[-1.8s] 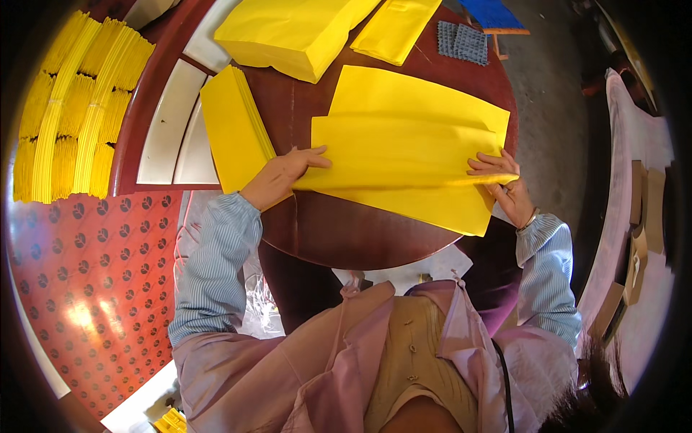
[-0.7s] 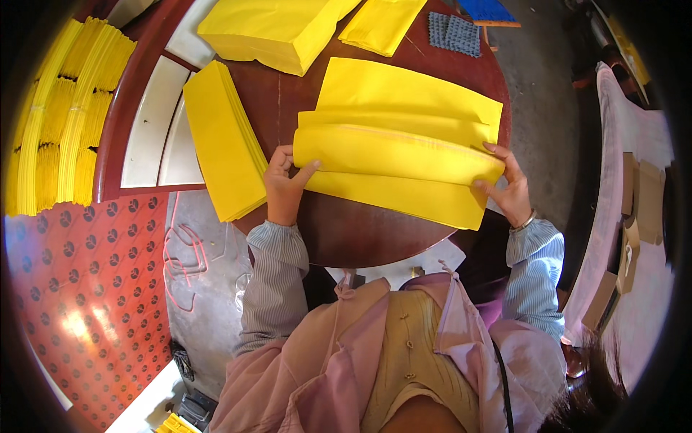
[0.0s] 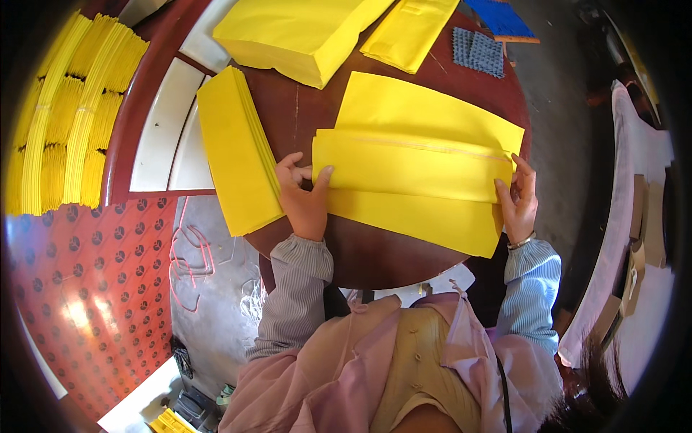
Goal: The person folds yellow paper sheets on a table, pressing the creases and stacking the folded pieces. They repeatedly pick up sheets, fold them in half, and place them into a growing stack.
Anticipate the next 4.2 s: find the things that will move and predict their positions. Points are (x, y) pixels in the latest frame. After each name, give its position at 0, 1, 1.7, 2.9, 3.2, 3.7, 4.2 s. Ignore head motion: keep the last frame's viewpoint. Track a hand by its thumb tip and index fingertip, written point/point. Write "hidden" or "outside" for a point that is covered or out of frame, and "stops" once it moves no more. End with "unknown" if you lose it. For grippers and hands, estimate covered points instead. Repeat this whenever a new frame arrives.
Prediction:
left hand: (328, 169)/(299, 154) (399, 175)/(388, 137) (415, 173)/(398, 134) (376, 186)/(388, 180) (378, 190)/(381, 179) (384, 186)/(392, 177) (394, 193)/(405, 182)
right hand: (498, 180)/(512, 157) (491, 180)/(508, 155) (468, 179)/(479, 148) (452, 183)/(447, 178) (462, 195)/(460, 189) (472, 196)/(476, 195) (425, 199)/(428, 186)

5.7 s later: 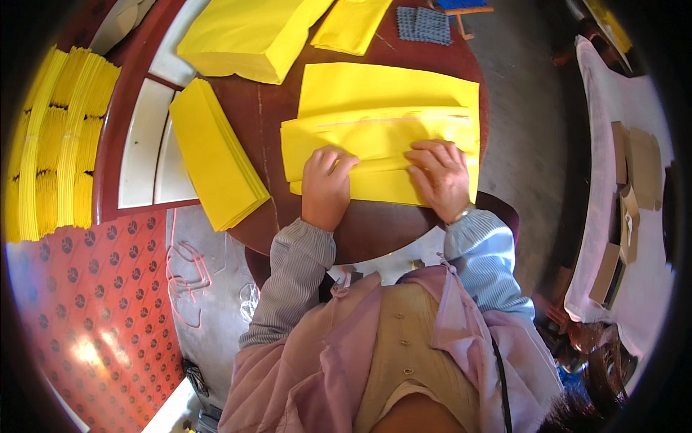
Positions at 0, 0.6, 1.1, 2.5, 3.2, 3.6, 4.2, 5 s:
folded yellow paper with a pink stripe: (378, 139) (377, 142) (384, 138) (383, 139) (381, 140) (353, 189) (210, 152) (214, 150)
left hand: (341, 172)/(353, 160) (333, 172)/(328, 164) (342, 145)/(324, 141) (362, 149)/(307, 116) (388, 186)/(395, 179) (342, 174)/(344, 153) (197, 129)/(201, 123) (201, 130)/(194, 129)
right hand: (413, 167)/(413, 155) (438, 164)/(439, 156) (452, 159)/(456, 146) (420, 139)/(441, 106) (451, 113)/(452, 104) (450, 219)/(431, 195) (241, 177)/(244, 164) (245, 181)/(247, 172)

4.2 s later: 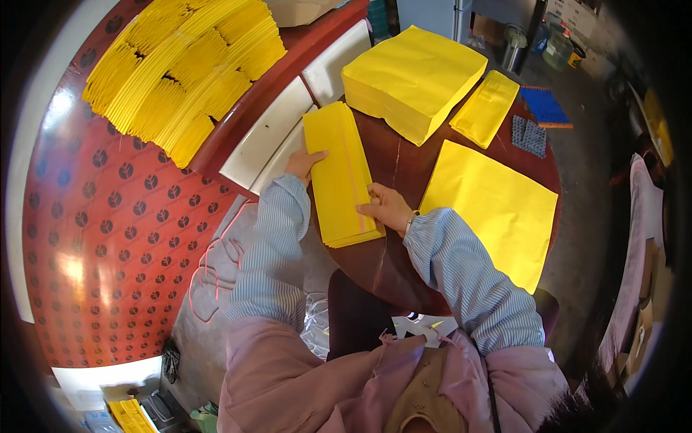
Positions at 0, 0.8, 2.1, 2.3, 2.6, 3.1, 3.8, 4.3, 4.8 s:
left hand: (327, 147)/(327, 144) (328, 150)/(318, 146) (452, 270)/(462, 243) (465, 276)/(474, 244) (457, 283)/(468, 250) (381, 247)/(375, 220) (348, 229)/(363, 208) (357, 237)/(358, 222) (356, 233)/(354, 219)
right hand: (357, 208)/(360, 198) (360, 212)/(361, 206) (541, 191)/(535, 182) (538, 137)/(543, 124) (535, 141)/(535, 127) (533, 214)/(534, 190) (484, 331)/(482, 328) stops

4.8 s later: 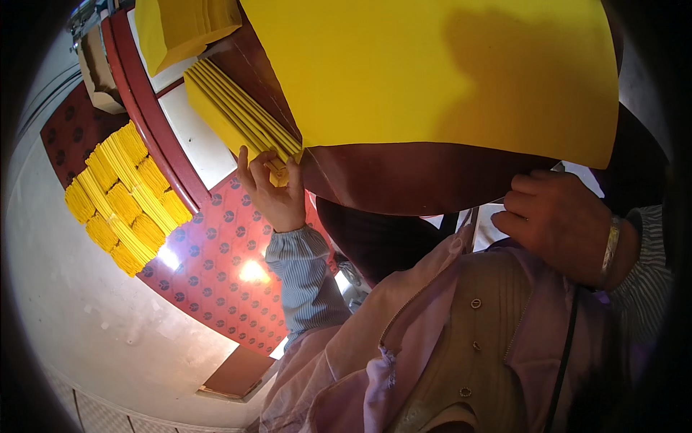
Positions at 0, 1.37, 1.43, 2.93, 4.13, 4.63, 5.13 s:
stack of flat yellow sheets: (443, 56) (443, 56) (443, 56) (400, 5) (399, 17) (397, 6) (394, 7)
left hand: (288, 160)/(273, 154) (299, 153)/(281, 151) (299, 154)/(281, 151) (431, 95)/(400, 47) (479, 123)/(504, 109) (505, 128)/(514, 114) (503, 102)/(497, 91)

